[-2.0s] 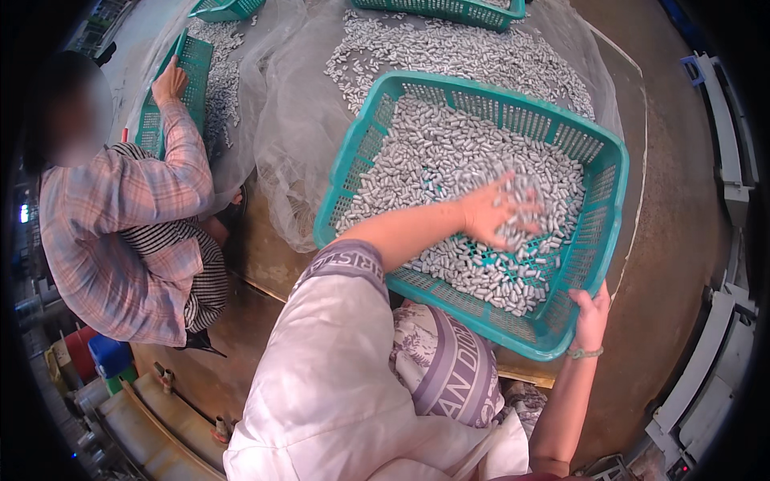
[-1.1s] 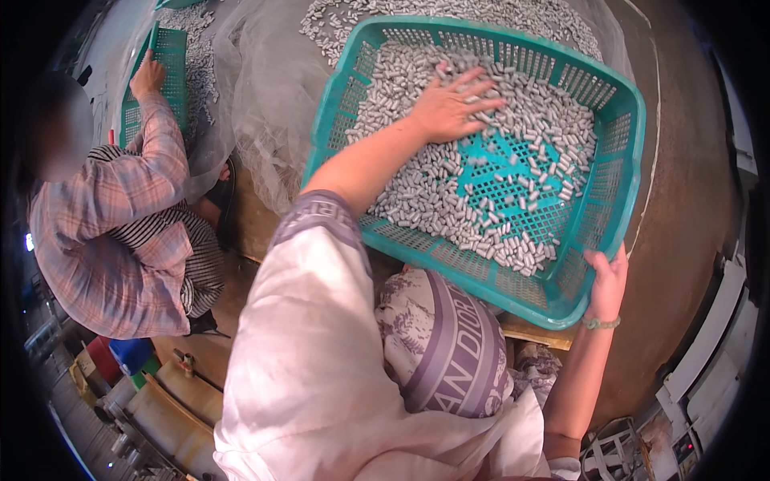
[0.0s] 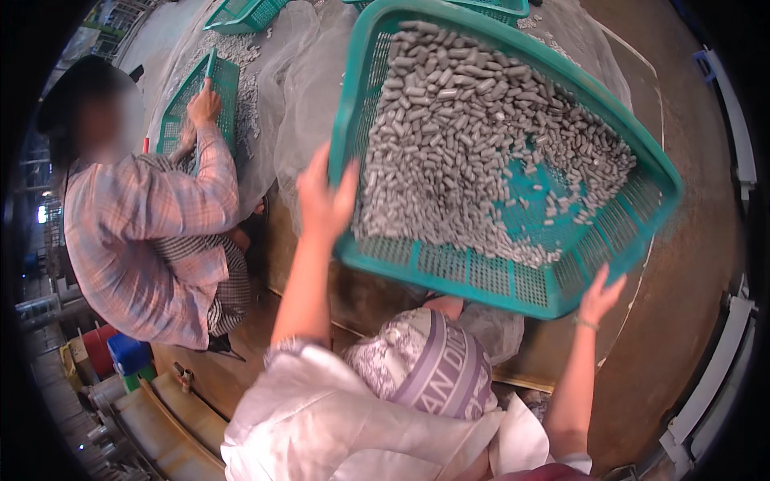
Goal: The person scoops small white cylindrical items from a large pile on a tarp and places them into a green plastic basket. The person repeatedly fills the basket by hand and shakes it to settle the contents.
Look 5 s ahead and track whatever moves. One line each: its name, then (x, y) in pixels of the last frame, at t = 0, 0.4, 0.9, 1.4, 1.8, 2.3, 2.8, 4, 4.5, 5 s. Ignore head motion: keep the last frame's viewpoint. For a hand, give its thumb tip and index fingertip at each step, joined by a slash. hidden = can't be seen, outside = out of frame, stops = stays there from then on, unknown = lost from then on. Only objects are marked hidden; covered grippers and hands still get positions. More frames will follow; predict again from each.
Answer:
green plastic basket of white pellets: (493, 162) (491, 176) (499, 198) (493, 209) (488, 216) (485, 214) (487, 214) (492, 211) (482, 213) (484, 212)
left hand: (356, 166)/(345, 143) (359, 148)/(353, 129) (373, 173)/(365, 162) (451, 214)/(439, 171) (526, 200)/(538, 167) (529, 265)/(550, 234) (472, 249)/(491, 215) (470, 195)/(485, 167) (538, 200)/(553, 170) (429, 159)/(415, 125)
right hand: (609, 264)/(615, 264) (608, 245)/(611, 245) (630, 242)/(635, 242) (620, 250)/(626, 242) (610, 260)/(617, 249) (604, 263)/(611, 255) stops

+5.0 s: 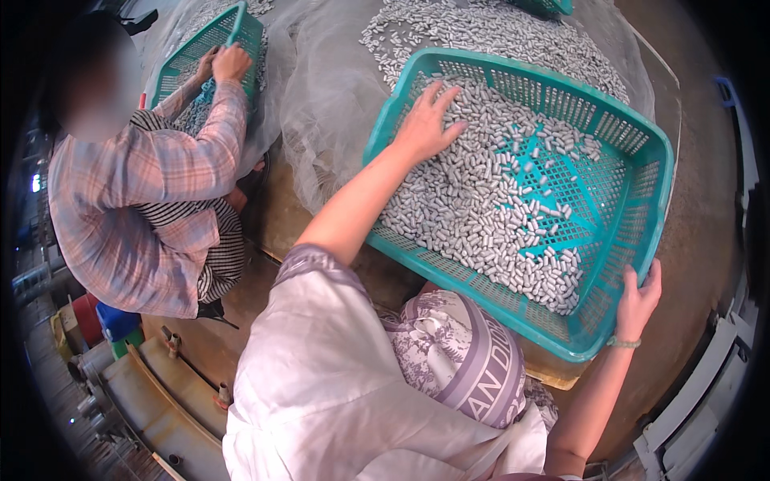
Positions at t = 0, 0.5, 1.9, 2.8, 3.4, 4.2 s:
left hand: (463, 131)/(452, 93) (549, 219)/(553, 176) (486, 224)/(459, 195) (568, 210)/(591, 178) (557, 260)/(580, 248) (573, 183)/(595, 171)

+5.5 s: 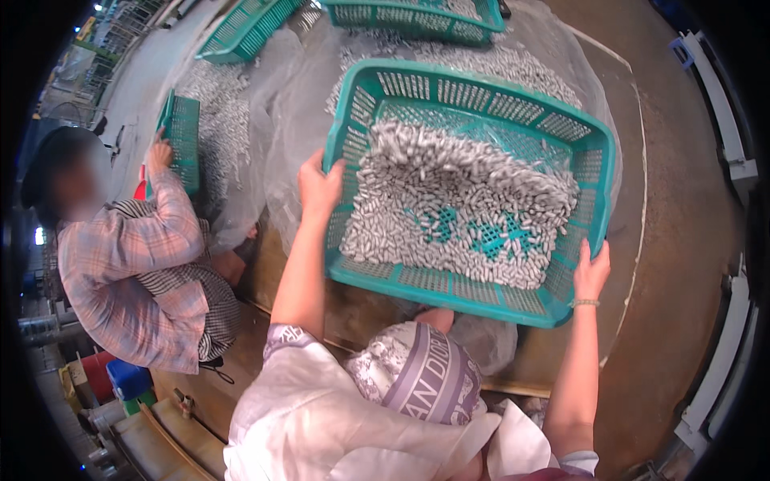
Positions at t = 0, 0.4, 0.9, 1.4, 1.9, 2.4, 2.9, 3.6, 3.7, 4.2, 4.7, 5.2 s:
green plastic basket of white pellets: (469, 192) (479, 182) (474, 196) (471, 201) (464, 208) (468, 235) stops
left hand: (341, 162)/(335, 154) (333, 177)/(327, 171) (334, 182)/(328, 173) (339, 179)/(335, 171) (338, 189)/(333, 180) (356, 210)/(343, 200) (468, 222)/(458, 192) (482, 287)/(500, 259) (510, 279)/(529, 257) (452, 290)/(471, 272) (461, 202)/(471, 173) (525, 269)/(545, 252)
right hand: (586, 241)/(591, 240) (609, 281)/(618, 278) (602, 277)/(607, 274) (592, 273)/(598, 272) (583, 273)/(587, 271) (583, 266)/(588, 263) (583, 259)/(588, 252) (585, 259)/(590, 254) (584, 260)/(590, 255) (585, 261)/(591, 255) (583, 265)/(589, 260) (582, 268)/(588, 262)

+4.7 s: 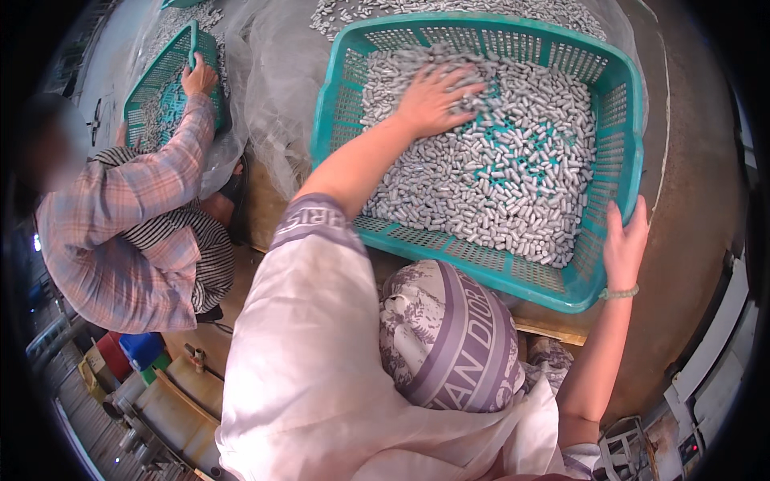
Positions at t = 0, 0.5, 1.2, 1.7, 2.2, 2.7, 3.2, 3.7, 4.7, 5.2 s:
left hand: (475, 115)/(486, 85) (546, 195)/(569, 179) (551, 186)/(576, 171) (489, 239)/(521, 218) (455, 113)/(452, 83) (423, 174)/(381, 162) (402, 166)/(374, 154) (478, 156)/(450, 118) (447, 170)/(471, 149) (504, 138)/(525, 117)

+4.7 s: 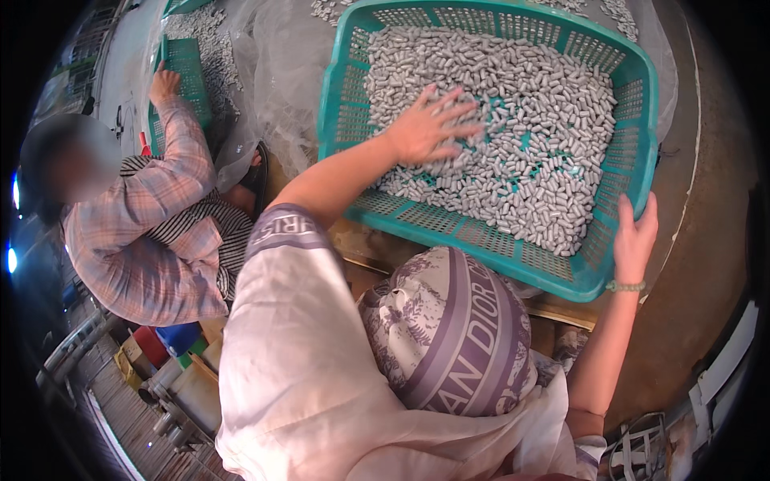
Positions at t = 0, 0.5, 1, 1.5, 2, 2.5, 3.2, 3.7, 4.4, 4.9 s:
green plastic basket of white pellets: (491, 135) (486, 134) (486, 132) (489, 135) (489, 137) (489, 138) (485, 138) (483, 135) (468, 121) (468, 113)
left hand: (458, 154)/(481, 131) (514, 118)/(535, 94) (523, 217)/(556, 209) (470, 192)/(493, 166) (485, 153)/(507, 128) (537, 133)/(552, 98) (509, 209)/(539, 149) unknown
right hand: (626, 193)/(630, 189) (626, 194)/(630, 190) (625, 192)/(632, 186) (627, 196)/(633, 191) (628, 193)/(632, 187) (628, 189)/(633, 184) (627, 186)/(631, 182) (623, 182)/(628, 176) (614, 176)/(625, 167) (599, 179)/(614, 168)

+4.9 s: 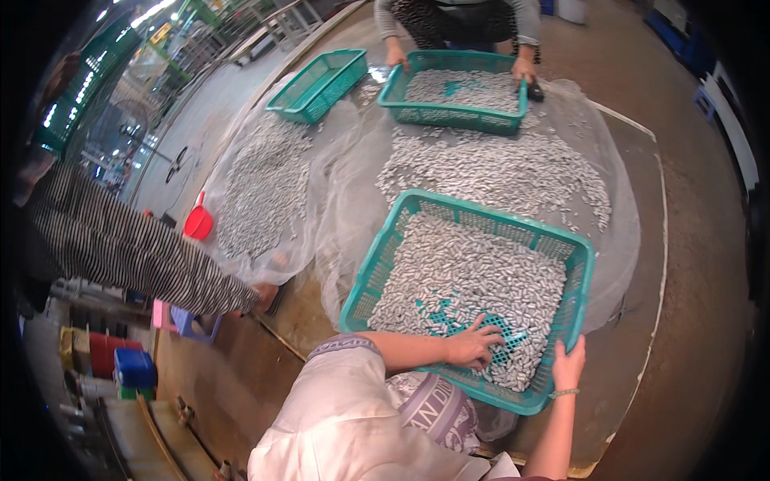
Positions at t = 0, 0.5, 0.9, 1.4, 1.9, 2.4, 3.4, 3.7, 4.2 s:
green plastic basket of white pellets: (469, 295) (472, 297) (473, 298) (472, 301) (469, 301) (468, 302) (473, 312) stops
left hand: (477, 369)/(477, 365) (477, 364)/(486, 357) (461, 324)/(471, 317) (515, 347)/(535, 344) (435, 303)/(431, 281) (464, 243)/(450, 224) (513, 348)/(531, 324) (450, 312)/(464, 292) (525, 304)/(538, 285)
right hand: (559, 342)/(573, 333) (551, 358)/(571, 340) (556, 357)/(572, 343) (556, 357)/(569, 342) (559, 356)/(572, 344) stops

